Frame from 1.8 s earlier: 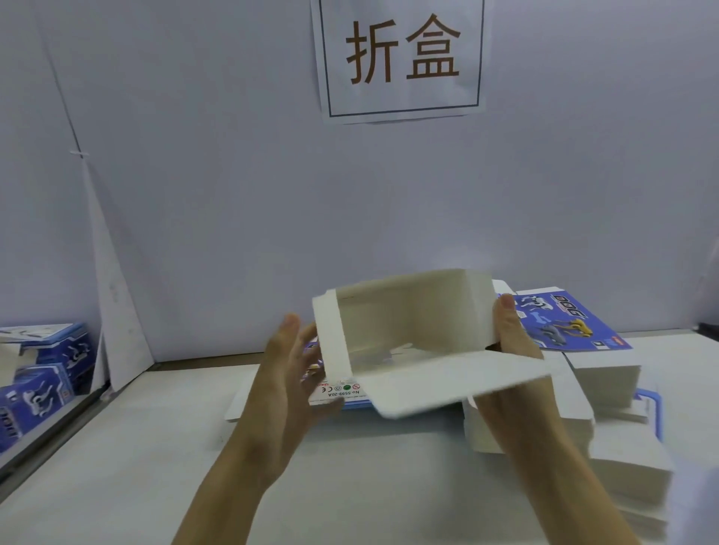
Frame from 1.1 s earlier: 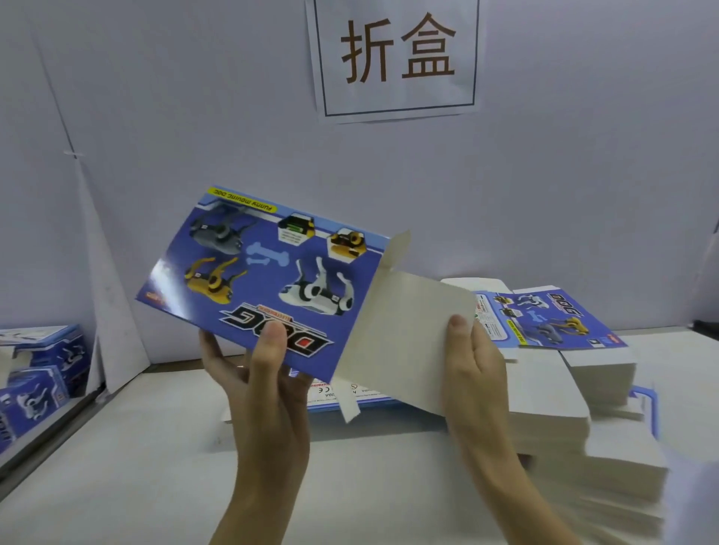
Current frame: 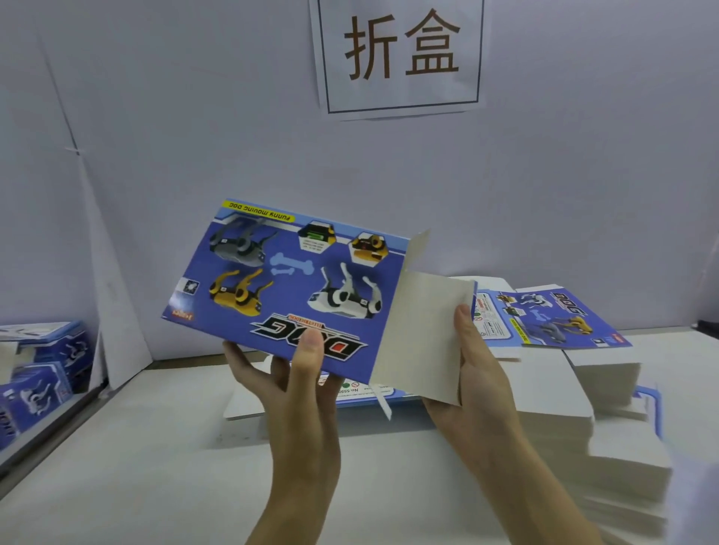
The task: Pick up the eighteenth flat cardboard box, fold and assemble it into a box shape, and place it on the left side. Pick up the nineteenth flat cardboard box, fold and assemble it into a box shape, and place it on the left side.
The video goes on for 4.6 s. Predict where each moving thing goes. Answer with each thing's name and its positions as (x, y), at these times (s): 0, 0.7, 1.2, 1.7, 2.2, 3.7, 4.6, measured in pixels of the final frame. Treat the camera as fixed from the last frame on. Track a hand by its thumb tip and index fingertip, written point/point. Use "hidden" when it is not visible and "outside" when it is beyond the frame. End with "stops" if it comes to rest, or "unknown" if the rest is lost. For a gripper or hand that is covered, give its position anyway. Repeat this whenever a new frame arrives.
blue robot dog toy box: (309, 298) (359, 351) (369, 353) (289, 318) outside stops
blue robot dog toy box: (359, 393) hidden hidden hidden (342, 368) (255, 248) (347, 323)
left hand: (316, 332)/(247, 309) (367, 359)/(311, 283) (349, 350)/(315, 291) (260, 405)/(263, 337) (225, 336)/(221, 319) (188, 295)/(173, 262) (291, 309)/(274, 271)
right hand: (455, 305)/(442, 299) (397, 325)/(403, 278) (414, 346)/(440, 259) (376, 331)/(346, 347) (347, 399)/(346, 384) (397, 326)/(410, 289) (419, 320)/(405, 289)

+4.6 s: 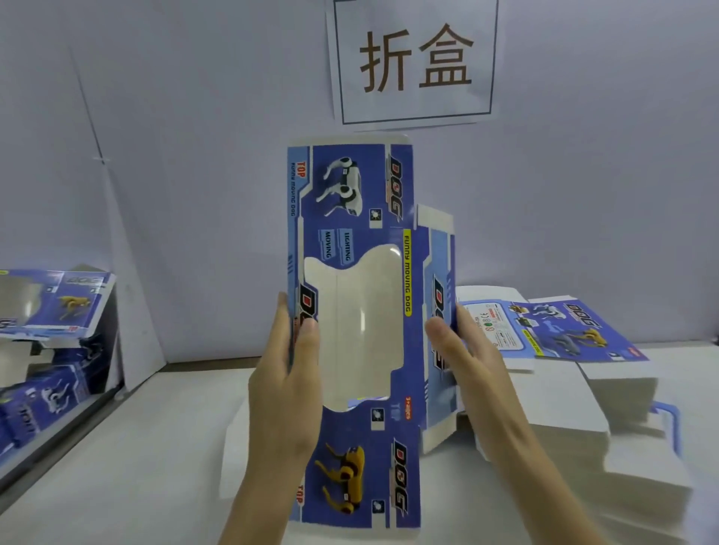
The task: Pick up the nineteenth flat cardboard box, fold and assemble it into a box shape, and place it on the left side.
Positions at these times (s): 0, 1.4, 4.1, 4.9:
blue robot dog toy box: (362, 331) (405, 320) (394, 383) (378, 383)
left hand: (308, 317)/(290, 279) (358, 333)/(298, 281) (339, 335)/(336, 308) (455, 430)/(320, 240)
right hand: (433, 331)/(419, 299) (443, 316)/(433, 343) (438, 378)/(403, 331) (448, 333)/(444, 343)

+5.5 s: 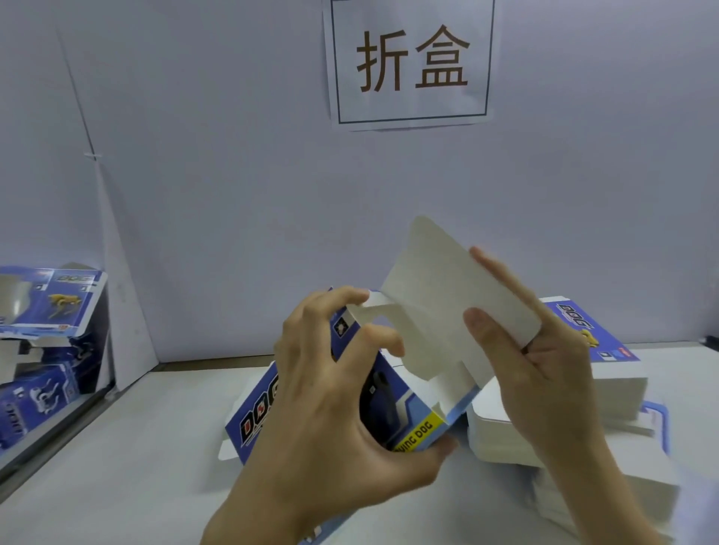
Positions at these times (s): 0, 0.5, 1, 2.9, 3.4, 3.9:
blue robot dog toy box: (365, 388) (342, 387) (341, 392) (358, 391) (381, 409) (406, 429)
left hand: (453, 445)/(408, 345) (435, 433)/(403, 362) (449, 439)/(416, 361) (440, 406)/(373, 277) unknown
right hand: (471, 309)/(478, 247) (456, 321)/(411, 298) (427, 367)/(400, 291) (380, 374)/(406, 328) unknown

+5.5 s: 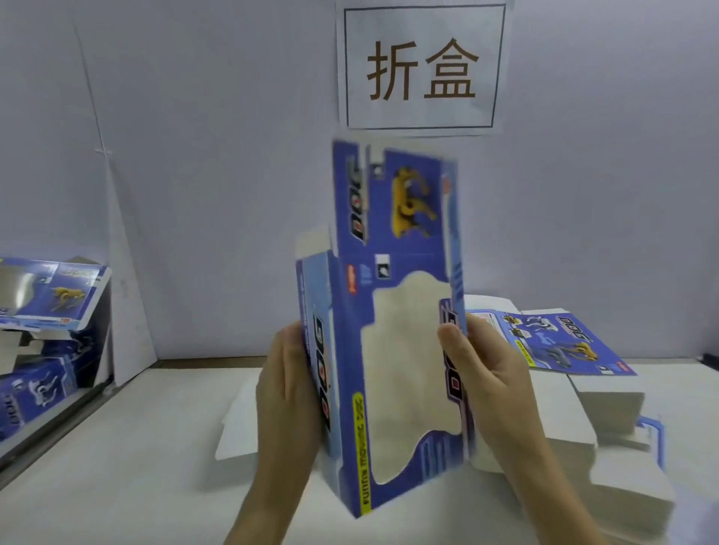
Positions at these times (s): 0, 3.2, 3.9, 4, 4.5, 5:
blue robot dog toy box: (388, 343) (355, 315) (341, 288) (352, 297) (349, 300) (356, 283)
left hand: (294, 327)/(323, 345) (312, 326)/(300, 304) (328, 329)/(222, 298) (285, 318)/(229, 300) (331, 340)/(252, 310) (398, 345)/(334, 300)
right hand: (439, 323)/(422, 315) (510, 311)/(460, 308) (483, 314)/(458, 343) (481, 309)/(465, 302) (482, 314)/(457, 308) (501, 317)/(464, 304)

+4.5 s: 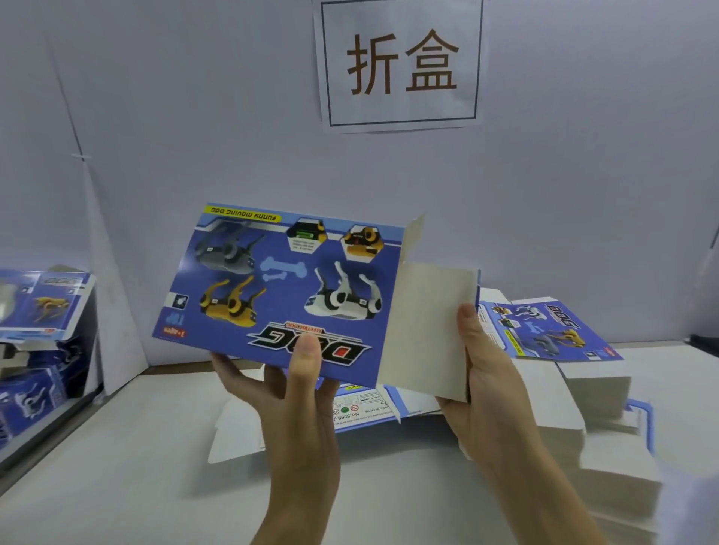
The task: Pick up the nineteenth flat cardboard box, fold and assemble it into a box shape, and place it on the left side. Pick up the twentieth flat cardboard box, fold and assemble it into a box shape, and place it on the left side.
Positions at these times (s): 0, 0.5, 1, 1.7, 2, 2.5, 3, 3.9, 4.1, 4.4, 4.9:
blue robot dog toy box: (309, 298) (326, 280) outside outside outside hidden hidden hidden hidden hidden hidden
blue robot dog toy box: (359, 405) (359, 405) (359, 405) (321, 398) (268, 271) (361, 312) (382, 325) (383, 360) (391, 367) (387, 361) (404, 355)
left hand: (312, 339)/(234, 312) (379, 341)/(318, 298) (100, 250)/(88, 269) (303, 423)/(321, 389) (245, 310)/(242, 309) (308, 338)/(295, 302) (346, 347)/(337, 315) (327, 373)/(320, 343) (337, 372)/(324, 348) (330, 367)/(320, 346) (342, 353)/(291, 308)
right hand: (465, 306)/(442, 301) (486, 308)/(449, 296) (389, 375)/(374, 388) (362, 417)/(353, 422) (411, 349)/(404, 329) (434, 328)/(433, 302) (433, 335)/(422, 335) (414, 366)/(408, 351) (436, 339)/(423, 335) (447, 326)/(429, 334) (459, 320)/(439, 321)

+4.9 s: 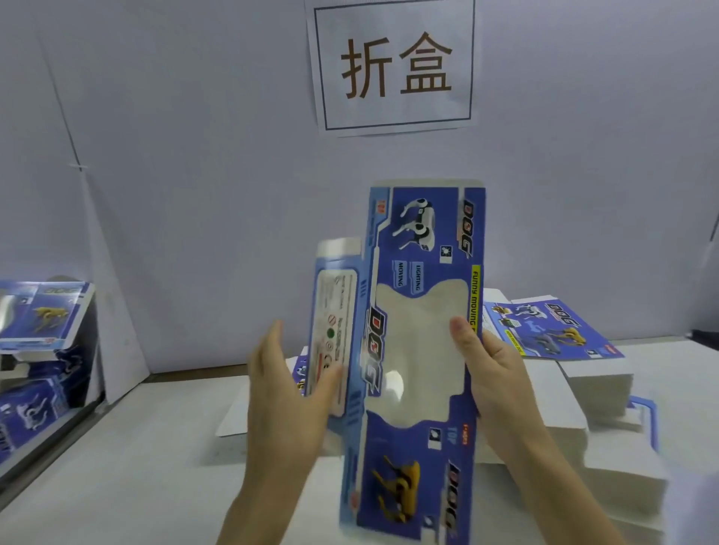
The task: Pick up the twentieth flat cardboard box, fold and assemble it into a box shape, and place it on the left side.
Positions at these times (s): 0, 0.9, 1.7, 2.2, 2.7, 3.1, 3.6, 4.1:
blue robot dog toy box: (404, 357) (387, 378) (387, 373) (382, 392) (380, 406) (405, 418) (371, 407) (369, 410)
left hand: (342, 357)/(291, 313) (326, 345)/(347, 358) (320, 326)/(360, 315) (341, 354)/(361, 342) (336, 387)/(353, 354) (352, 413)/(380, 355) (320, 376)/(327, 359) (318, 395)/(337, 359)
right hand: (459, 321)/(438, 323) (436, 327)/(415, 311) (415, 395)/(417, 304) (446, 317)/(412, 316) (448, 337)/(407, 315) (455, 301)/(437, 313) (414, 333)/(377, 332) (400, 388)/(381, 345)

